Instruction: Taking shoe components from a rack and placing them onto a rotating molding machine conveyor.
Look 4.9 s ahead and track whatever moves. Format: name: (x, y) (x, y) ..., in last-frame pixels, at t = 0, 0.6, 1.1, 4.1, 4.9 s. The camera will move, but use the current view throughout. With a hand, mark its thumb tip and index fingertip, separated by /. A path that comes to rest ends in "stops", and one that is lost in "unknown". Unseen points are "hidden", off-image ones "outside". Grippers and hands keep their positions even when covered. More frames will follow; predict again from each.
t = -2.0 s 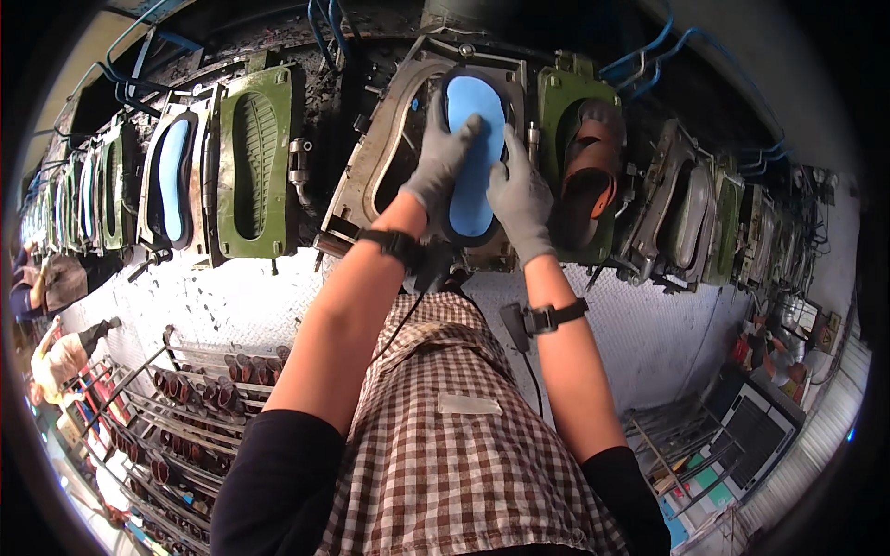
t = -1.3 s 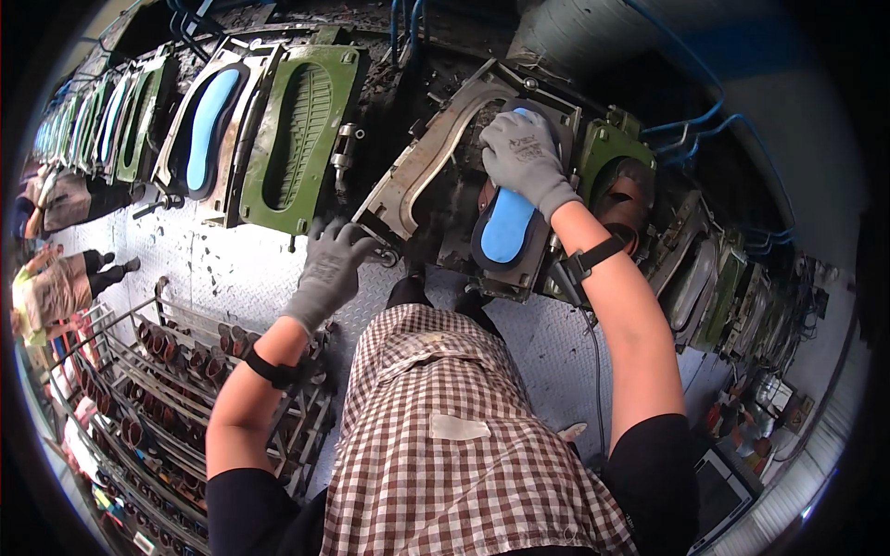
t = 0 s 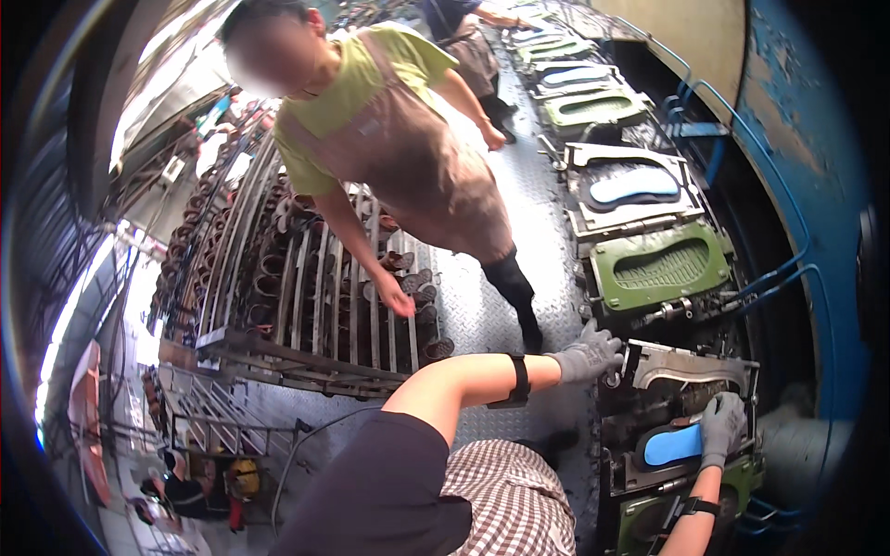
brown sandal upper with blue insole: (684, 442) (677, 459) (681, 456) (703, 447) (687, 451)
hinged metal mold frame: (684, 367) (659, 429) (673, 433) (705, 418) (699, 416)
left hand: (605, 368)/(615, 363) (556, 456)/(577, 452) (620, 449)/(643, 450) (605, 409)/(599, 410) (686, 389)/(680, 386)
right hand: (715, 403)/(718, 403) (682, 477)/(705, 472) (607, 487)/(633, 473) (717, 440)/(739, 433) (736, 425)/(748, 422)

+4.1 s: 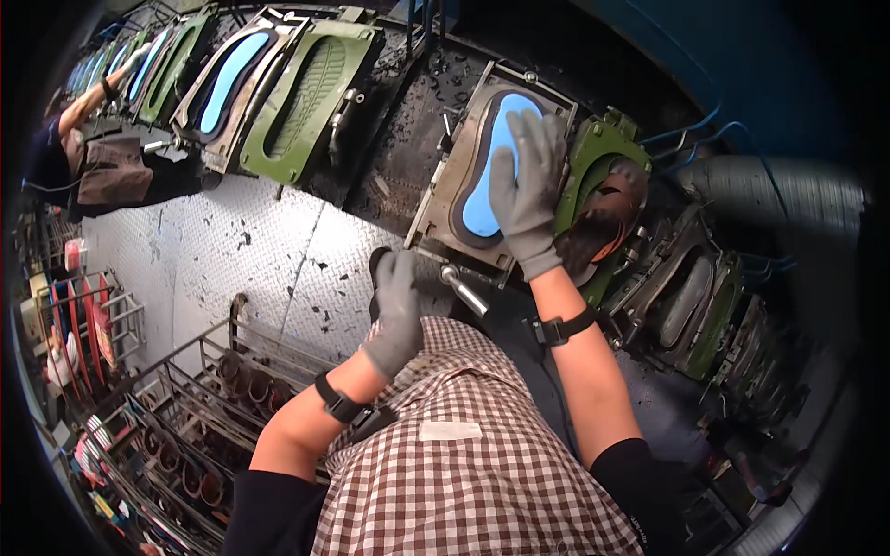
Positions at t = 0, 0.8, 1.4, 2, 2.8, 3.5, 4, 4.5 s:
brown sandal upper with blue insole: (496, 167) (501, 163) (566, 178) stops
brown sandal upper with blue insole: (606, 213) (606, 213) (653, 257) (725, 265) (676, 264) (645, 300) (667, 295) (670, 295)
hinged metal mold frame: (462, 160) (466, 146) (553, 167) stops
hinged metal mold frame: (661, 271) (661, 271) (661, 271) (661, 271) (661, 271) (661, 271) (661, 271) (641, 268)
silver metal shoe last: (686, 299) (686, 299) (686, 299) (664, 299) (656, 316) hidden hidden hidden
left hand: (413, 253)/(417, 251) (433, 150)/(429, 152) (646, 282)/(652, 258) (672, 289)/(664, 280) (658, 316)/(646, 298) (674, 292)/(666, 284) (678, 298)/(668, 264) (599, 342)/(606, 330)
right hand: (495, 154)/(504, 121) (501, 107)/(508, 91) (653, 326)/(650, 322) (713, 313)/(723, 303) (681, 320)/(681, 310) (661, 311)/(665, 299) (689, 301)/(693, 287) (674, 280)/(674, 268)

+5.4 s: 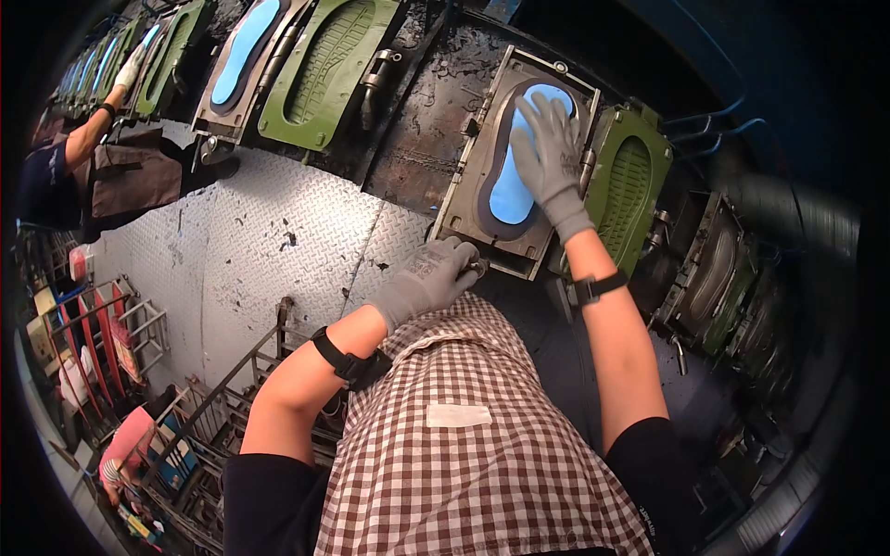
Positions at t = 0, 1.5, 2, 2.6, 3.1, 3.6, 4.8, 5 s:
hinged metal mold frame: (481, 150) (483, 145) (503, 137) (503, 137) (503, 137) (503, 137) hidden hidden
metal shoe rack: (236, 424) (236, 424) (236, 424) (236, 424) (236, 424) (236, 424) (236, 424) (507, 473)
left hand: (475, 276)/(470, 257) (461, 102)/(464, 111) (460, 243)/(472, 219) (474, 281)/(467, 280) (478, 272)/(477, 274) (471, 258)/(482, 263) (629, 502)/(623, 493) (605, 515)/(599, 503)
right hand: (507, 141)/(514, 109) (525, 94)/(534, 85) (528, 84)/(537, 74) (499, 135)/(518, 98) (478, 206)/(477, 174) (480, 259)/(475, 225) (525, 497)/(527, 491) (519, 513)/(520, 511)

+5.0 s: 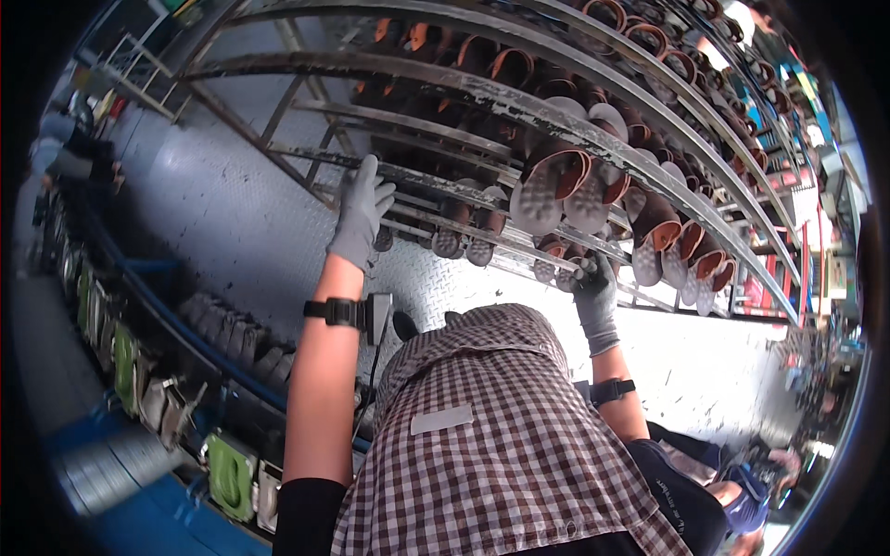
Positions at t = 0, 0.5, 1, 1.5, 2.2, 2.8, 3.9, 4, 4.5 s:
metal shoe rack: (494, 174) (501, 177) (503, 168) (494, 168) (493, 127) (505, 164) stops
left hand: (371, 158)/(371, 165) (384, 149)/(387, 149) (382, 144)/(384, 147) (339, 145)/(328, 148) (354, 69)/(357, 73) (349, 115)/(349, 124) (362, 215)/(350, 205) (364, 214)/(353, 203) (407, 175)/(401, 168)
right hand: (598, 260)/(590, 251) (596, 247)/(595, 243) (589, 253)/(597, 241) (577, 249)/(568, 242) (566, 192)/(562, 193) (545, 254)/(541, 254) (435, 244)/(452, 246) (436, 245)/(455, 247) (445, 205)/(464, 208)

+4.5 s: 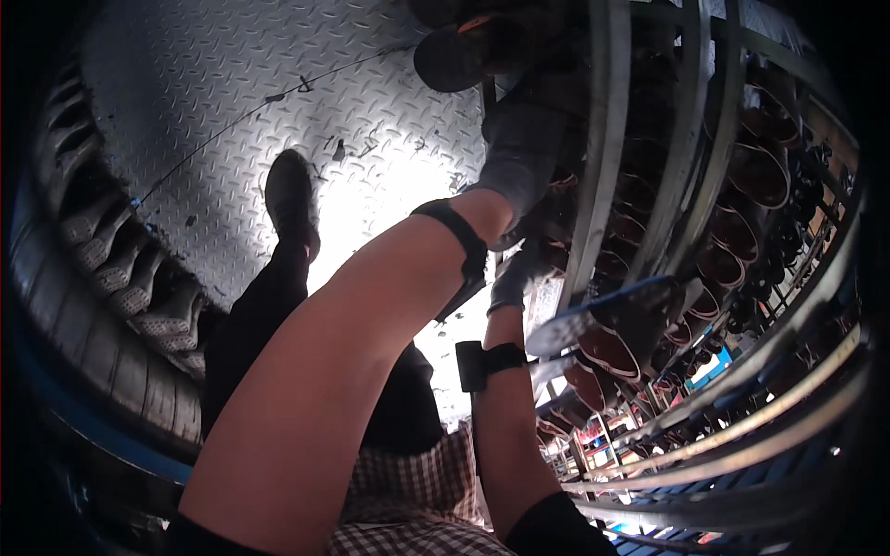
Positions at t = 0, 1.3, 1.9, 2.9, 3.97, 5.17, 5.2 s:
bunch of brown sandal uppers: (535, 153) (353, 391) hidden hidden hidden hidden hidden
bunch of brown sandal uppers: (549, 250) (392, 513) hidden hidden hidden hidden hidden
left hand: (552, 149)/(555, 123) (319, 456)/(344, 418) unknown
right hand: (531, 229)/(541, 241) (396, 516)/(382, 452) unknown

